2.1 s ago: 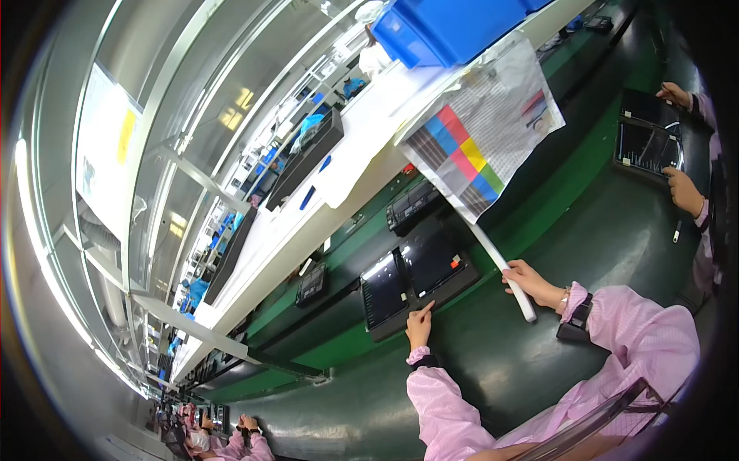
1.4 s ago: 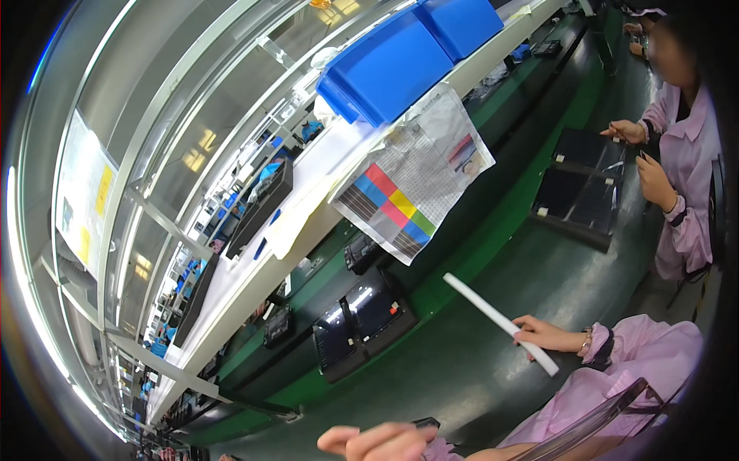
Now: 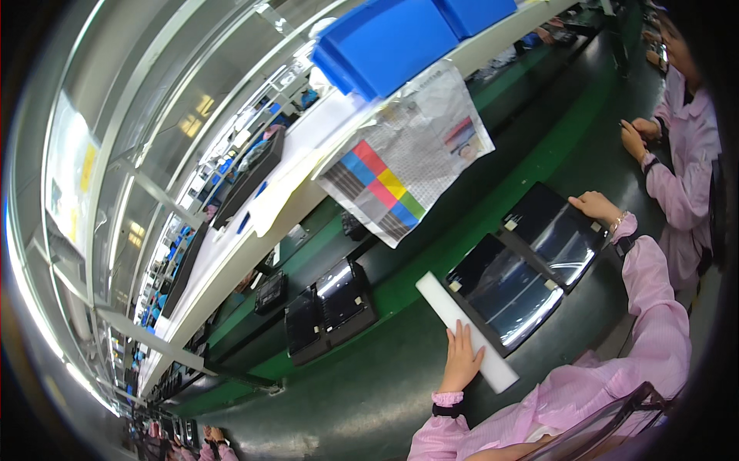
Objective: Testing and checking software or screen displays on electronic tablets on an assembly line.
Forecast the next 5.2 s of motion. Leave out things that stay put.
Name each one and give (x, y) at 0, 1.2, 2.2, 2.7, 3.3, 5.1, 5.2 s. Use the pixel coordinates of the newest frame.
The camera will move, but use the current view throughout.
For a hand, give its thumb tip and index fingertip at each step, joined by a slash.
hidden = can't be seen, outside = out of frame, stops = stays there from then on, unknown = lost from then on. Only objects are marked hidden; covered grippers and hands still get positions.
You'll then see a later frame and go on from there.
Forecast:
white foam strip: (465, 331) (443, 331) (437, 323) (436, 324) (422, 331) stops
black tablet with stickers: (505, 292) (473, 331) (470, 335) (470, 335) (470, 335) (454, 340) (453, 340)
black tablet with stickers: (554, 233) (535, 273) stops
black foam tray: (530, 262) (505, 297) (496, 296) stops
left hand: (484, 352)/(472, 328) (432, 365)/(427, 357) (435, 362)/(421, 346) (437, 360)/(424, 344) (439, 358)/(420, 338) (424, 372)/(436, 364) (423, 374)/(434, 364)
right hand: (572, 202)/(581, 211) (575, 263)/(571, 256) (569, 263)/(569, 257) (520, 290)/(519, 258) (541, 287)/(545, 257) (493, 338)/(488, 314) (493, 336)/(488, 312)

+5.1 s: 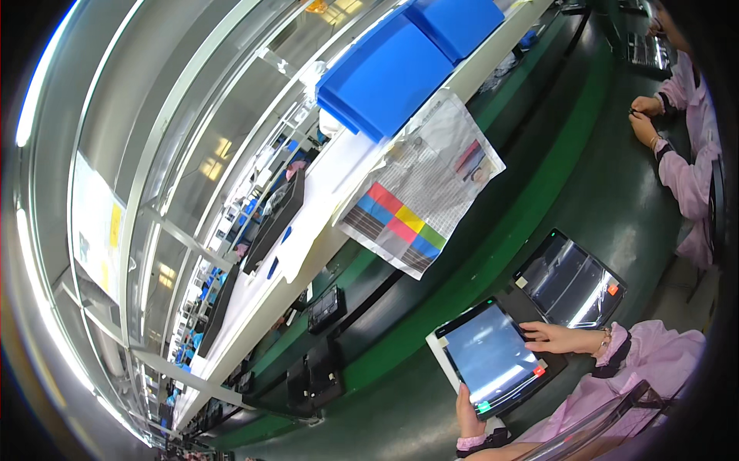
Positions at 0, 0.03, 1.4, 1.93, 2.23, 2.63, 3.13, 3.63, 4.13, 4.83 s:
black tablet with stickers: (490, 356) (489, 357) (480, 311) (455, 245) (450, 250) (451, 250) (471, 263) (503, 286) (503, 287) (480, 288)
left hand: (461, 390)/(473, 381) (460, 392)/(471, 382) (451, 381)/(461, 355) (470, 329)/(460, 315) (468, 325)/(463, 326) (473, 326)/(461, 319) (476, 327)/(462, 317) (466, 317)/(472, 324) (476, 338)/(474, 327) (499, 381)/(497, 366)
right hand: (528, 351)/(523, 328) (527, 350)/(522, 326) (525, 263)/(505, 292) (495, 203)/(478, 228) (486, 204)/(469, 229) (487, 206)/(470, 229) (510, 218)/(492, 240) (548, 241)/(531, 263) (551, 242)/(539, 267) (543, 250)/(532, 278)

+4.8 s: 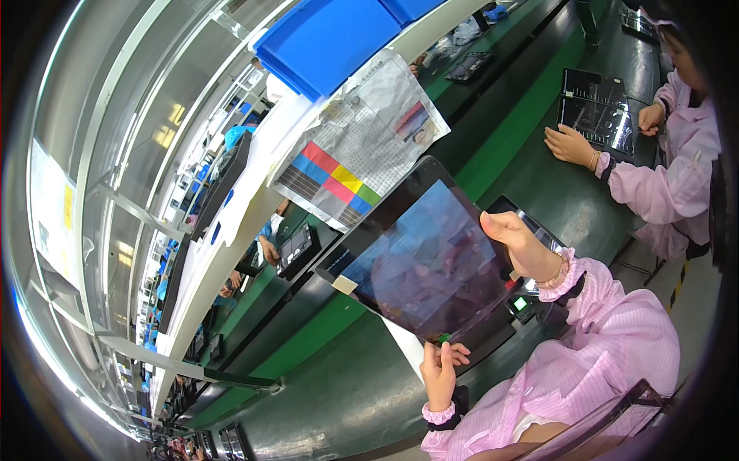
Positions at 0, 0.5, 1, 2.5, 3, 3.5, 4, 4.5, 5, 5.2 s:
white foam strip: (408, 346) (408, 346) (408, 346) (408, 346) (411, 354) (393, 350) (458, 284) (467, 284) stops
black tablet with stickers: (418, 254) (417, 254) (416, 257) (408, 310) (425, 313) stops
black tablet with stickers: (525, 251) (525, 251) (525, 251) (525, 251) (525, 251) (525, 251) (525, 251) (517, 253) (520, 238) (531, 236)
left hand: (445, 348)/(443, 333) (442, 348)/(446, 338) (441, 349)/(448, 343) (387, 330)/(392, 318) (417, 357)/(410, 346) (436, 383)/(412, 368) (495, 328)/(482, 306) (461, 369)/(430, 361) (462, 372)/(439, 365) (463, 370)/(438, 363)
right hand: (483, 217)/(472, 245) (479, 217)/(461, 241) (478, 219)/(457, 241) (462, 268)/(448, 253) (458, 271)/(451, 283) (467, 274)/(459, 258) (508, 314)/(498, 294) (518, 306)/(499, 289) (542, 236)/(540, 208) (540, 199)/(545, 196)

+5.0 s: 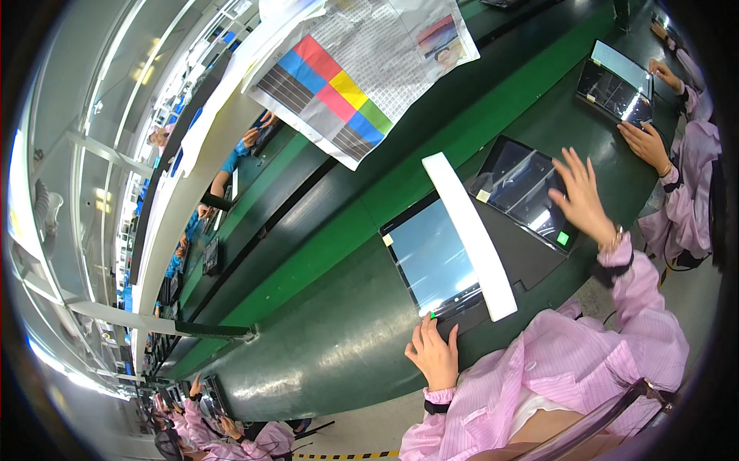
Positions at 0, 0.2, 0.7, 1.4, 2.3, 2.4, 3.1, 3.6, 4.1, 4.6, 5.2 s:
black tablet with stickers: (529, 192) (536, 193) (556, 208) (549, 200) (471, 230) (461, 229) (397, 141) (382, 133) stops
left hand: (456, 332)/(433, 323) (457, 330)/(432, 320) (457, 329)/(426, 317) (480, 321)/(459, 298) (437, 309)/(444, 288) (433, 309)/(439, 287) (389, 258)/(384, 227) (394, 238)/(368, 212) (404, 240)/(365, 212) stops
right hand: (558, 196)/(560, 166) (557, 157)/(560, 155) (594, 171)/(592, 193) (593, 186)/(585, 187) (519, 170)/(504, 154) (501, 188)/(486, 185) (489, 94)/(452, 131) (450, 79)/(421, 115) (443, 83)/(416, 119) stops

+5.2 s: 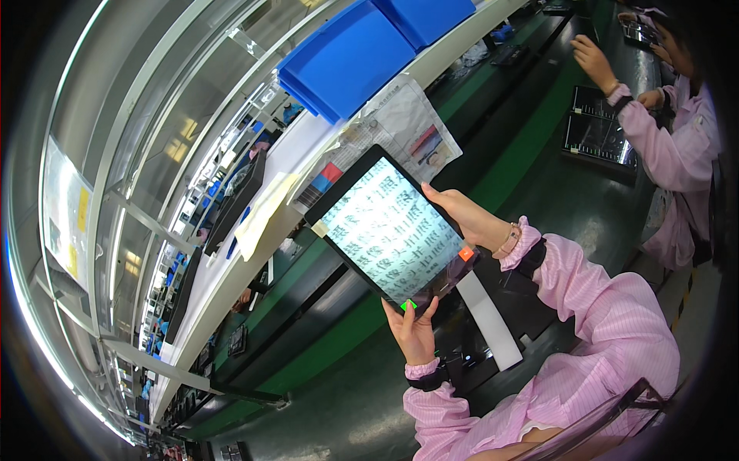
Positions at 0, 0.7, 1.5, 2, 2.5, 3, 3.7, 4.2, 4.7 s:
white foam strip: (488, 318) (488, 318) (488, 318) (488, 318) (488, 318) (488, 318) (488, 318) (481, 292) (454, 283)
black tablet with stickers: (391, 230) (420, 254) (438, 257) (432, 260) (427, 260) (425, 260) (439, 258) (528, 264) (512, 280)
left hand: (411, 308)/(384, 290) (416, 309)/(405, 290) (444, 332)/(430, 314) (455, 353)/(454, 342) (449, 355)/(454, 344) (448, 354)/(457, 350) (462, 350)/(464, 346) (517, 335)/(488, 313) (484, 336)/(451, 321)
right hand: (425, 187)/(412, 217) (462, 207)/(447, 236) (495, 214)/(495, 250) (499, 219)/(478, 250) (492, 223)/(473, 253) (489, 219)/(468, 253) (504, 213)/(477, 214) (550, 227)/(541, 242) (509, 271)/(507, 249)

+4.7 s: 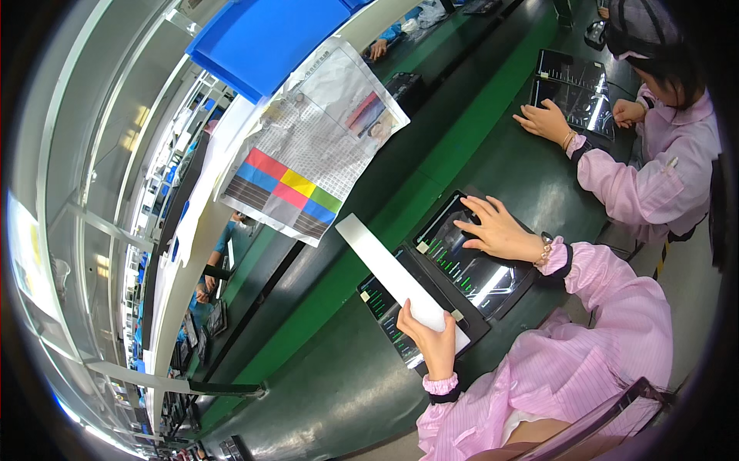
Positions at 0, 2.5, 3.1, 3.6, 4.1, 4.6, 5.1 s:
white foam strip: (401, 284) (516, 217) (519, 217) (498, 223) (493, 217) (495, 218) (514, 225)
left hand: (447, 319)/(409, 305) (481, 332)/(476, 320) (477, 334)/(472, 321) (500, 317)/(494, 303) (483, 330)/(476, 315) (482, 327)/(473, 312) (483, 335)/(474, 319)
right hand: (469, 248)/(466, 224) (537, 236)/(532, 220) (548, 238)/(542, 221) (528, 247)/(524, 227) (523, 243)/(519, 223) (524, 245)/(521, 224) (541, 255)/(539, 227)

